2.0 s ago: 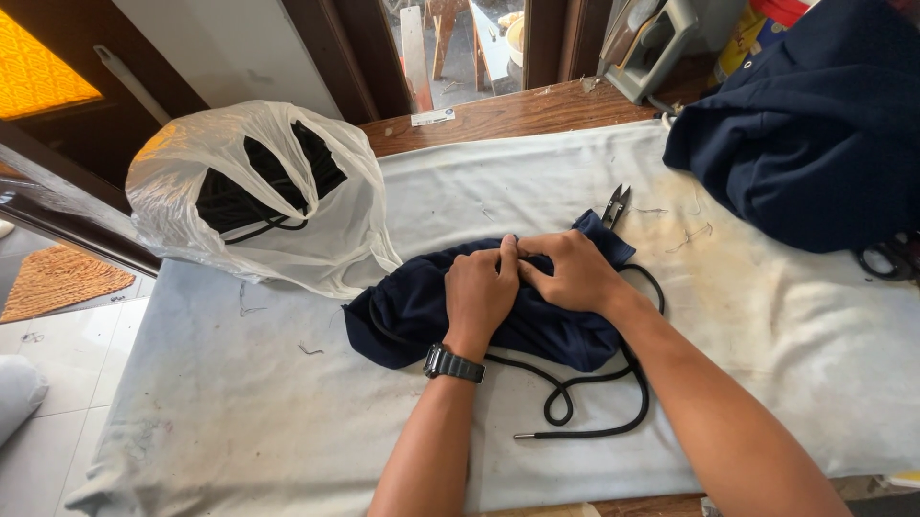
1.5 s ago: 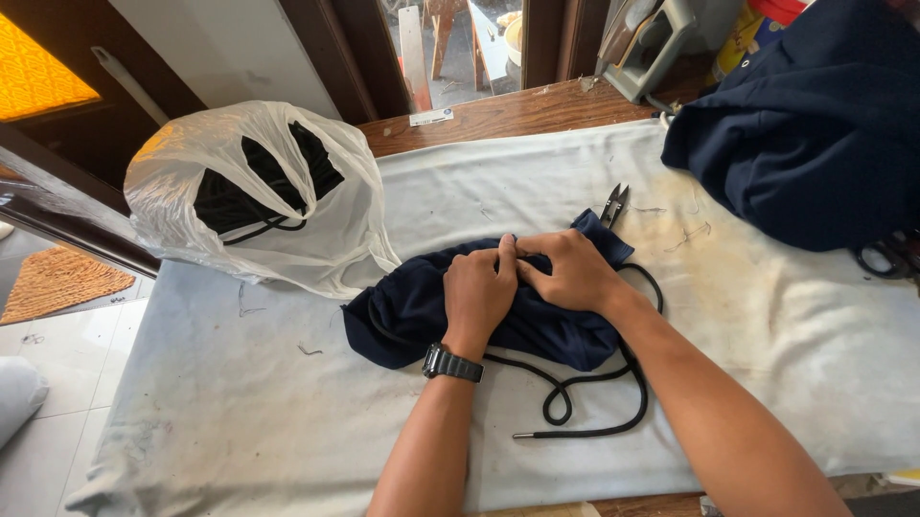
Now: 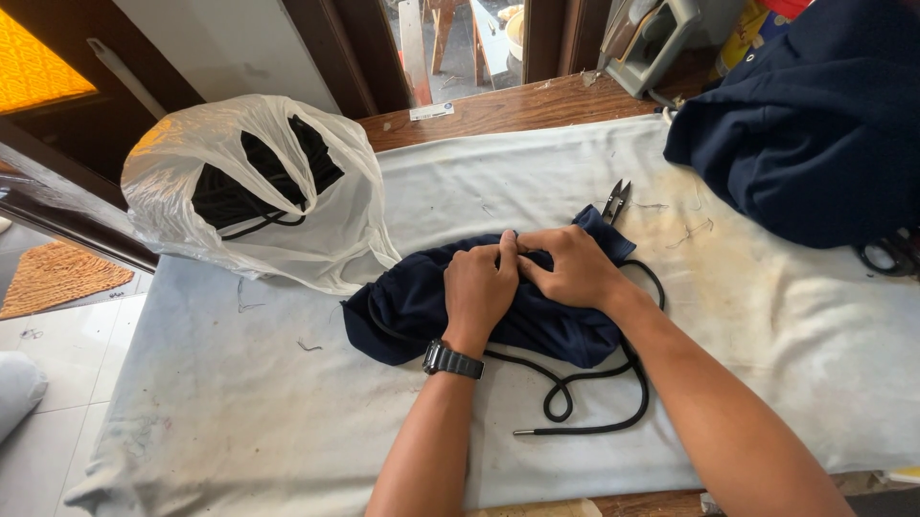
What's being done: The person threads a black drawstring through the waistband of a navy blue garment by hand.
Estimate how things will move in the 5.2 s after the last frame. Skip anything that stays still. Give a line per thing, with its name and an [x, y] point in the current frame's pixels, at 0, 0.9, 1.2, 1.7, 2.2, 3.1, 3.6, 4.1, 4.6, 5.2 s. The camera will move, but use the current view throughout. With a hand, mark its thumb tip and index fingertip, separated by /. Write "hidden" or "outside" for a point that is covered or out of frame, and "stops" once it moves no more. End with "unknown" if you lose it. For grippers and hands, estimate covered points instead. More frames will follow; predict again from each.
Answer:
left hand: [508, 234]/[506, 288] [506, 226]/[506, 274] [516, 233]/[508, 253] [509, 230]/[506, 242] [512, 237]/[510, 247] stops
right hand: [512, 257]/[501, 246] [525, 234]/[523, 244] [546, 208]/[546, 222] [517, 234]/[515, 238] [522, 236]/[522, 250] [520, 234]/[522, 252] [516, 240]/[521, 248] [516, 242]/[519, 254] stops

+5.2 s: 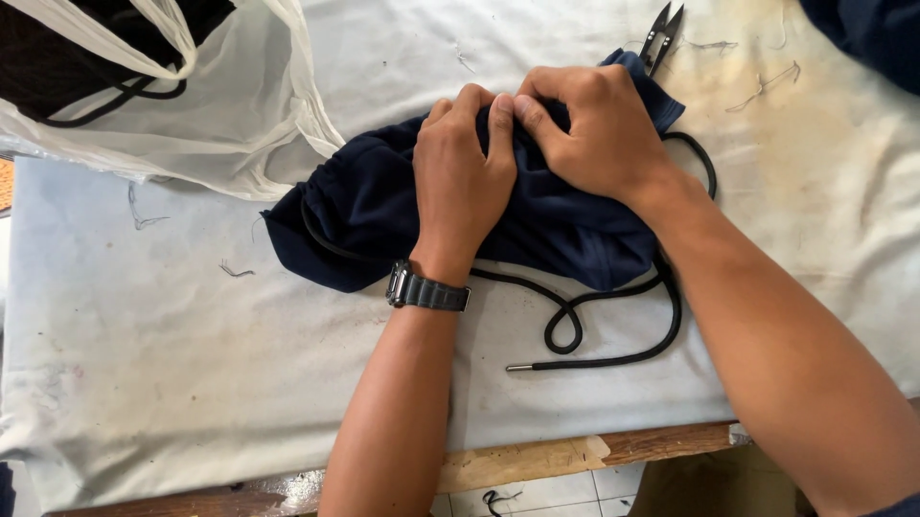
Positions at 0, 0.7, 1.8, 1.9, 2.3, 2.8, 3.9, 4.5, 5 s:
navy blue garment: [523, 201] [485, 237] [481, 242] stops
black drawstring: [609, 294] [635, 281] [572, 309] stops
left hand: [504, 102]/[500, 117] [532, 120]/[506, 186] [519, 106]/[481, 174] stops
right hand: [514, 101]/[523, 122] [502, 256]/[517, 269] [497, 256]/[514, 261] stops

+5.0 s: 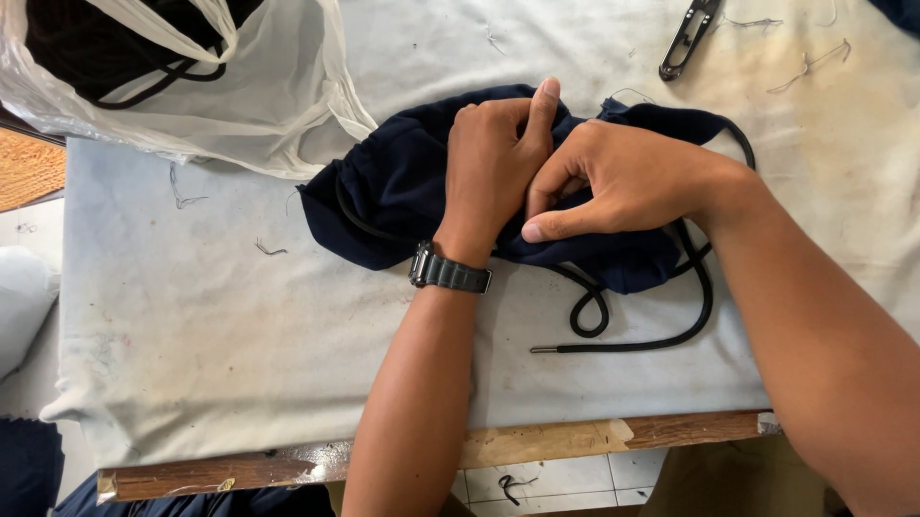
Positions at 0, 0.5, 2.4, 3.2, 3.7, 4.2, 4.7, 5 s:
navy blue garment: [510, 227] [521, 224] hidden [595, 162] [609, 163] [614, 168] [606, 165] [601, 164]
black drawstring: [602, 300] [605, 295] hidden [682, 254] [696, 249] [691, 255] [686, 254] [678, 251]
left hand: [555, 86]/[513, 158] [562, 90]/[516, 159] [403, 82]/[400, 69] [589, 102]/[592, 104] [604, 101]/[612, 102] [616, 104]/[618, 105] [604, 104]/[604, 107] [592, 105]/[596, 108]

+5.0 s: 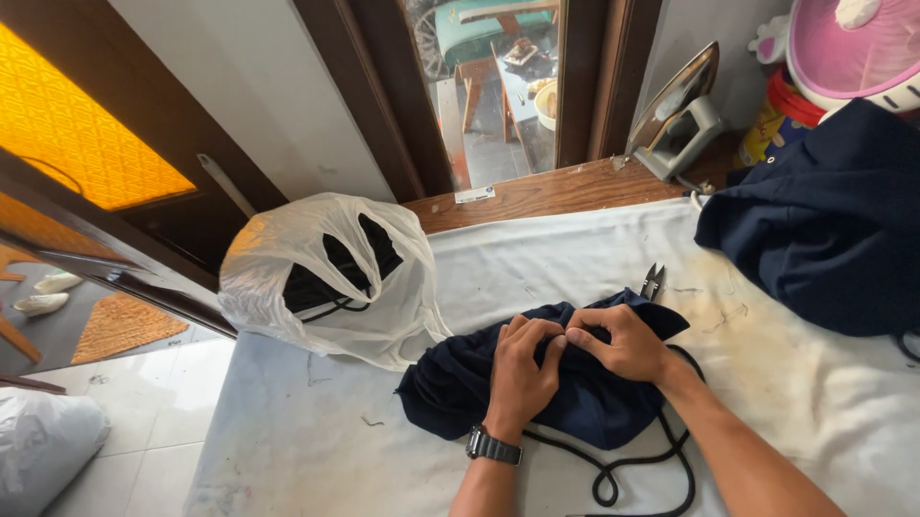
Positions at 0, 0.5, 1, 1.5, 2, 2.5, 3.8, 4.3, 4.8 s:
navy blue garment: [575, 379] [569, 382] [562, 388] [572, 390] [571, 389] [572, 388] [558, 346] [557, 343] [562, 315]
black drawstring: [644, 460] [633, 458] [628, 461] [634, 462] [636, 466] [642, 465] [626, 417] stops
left hand: [564, 337]/[566, 340] [559, 338]/[560, 340] [562, 339]/[560, 341] [571, 344]/[567, 348] [568, 340]/[565, 343] [573, 342]/[568, 344] [558, 298]/[556, 298] [553, 292]/[548, 292] [481, 272]/[471, 296]
right hand: [565, 329]/[573, 348] [569, 335]/[567, 350] [572, 331]/[568, 345] [577, 344]/[573, 354] [586, 337]/[581, 339] [581, 344]/[581, 340] [567, 296]/[571, 299] [582, 289]/[587, 295] [686, 219]/[683, 225]

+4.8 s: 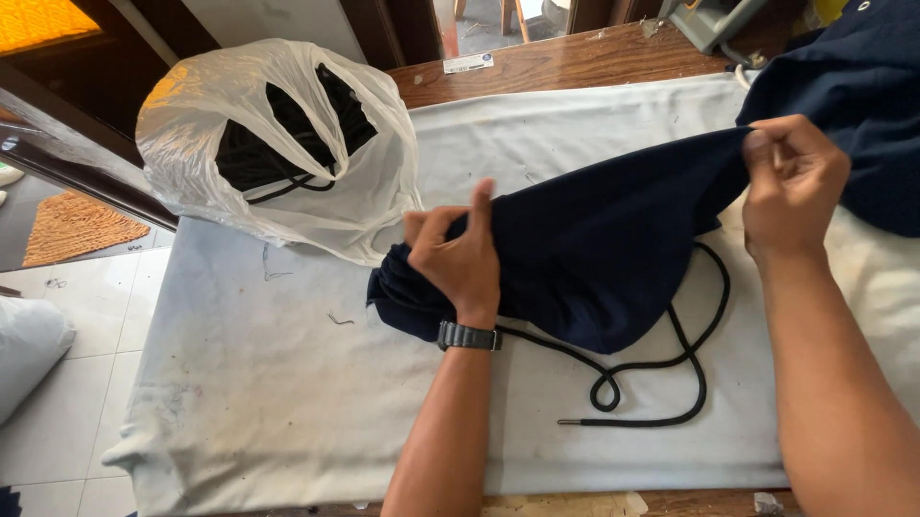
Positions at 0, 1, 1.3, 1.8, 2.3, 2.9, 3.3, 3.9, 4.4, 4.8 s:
navy blue garment: [582, 244] [584, 279] [584, 280] [580, 282] [576, 277] [581, 283] [574, 276] [574, 272] [578, 271] [578, 279]
left hand: [490, 188]/[475, 217] [579, 218]/[579, 213] [574, 218]/[575, 216] [576, 220]/[577, 217] [570, 218]/[568, 214] [593, 236]/[582, 227] [569, 216]/[561, 223] [575, 219]/[564, 229] [576, 218]/[569, 221] [583, 225]/[579, 227]
right hand: [748, 129]/[741, 138] [596, 215]/[596, 216] [591, 221]/[594, 216] [589, 225]/[594, 226] [595, 218]/[595, 215] [586, 230]/[591, 227] [595, 222]/[602, 221] [596, 218]/[602, 222] [596, 216]/[600, 215] [586, 225]/[596, 227]

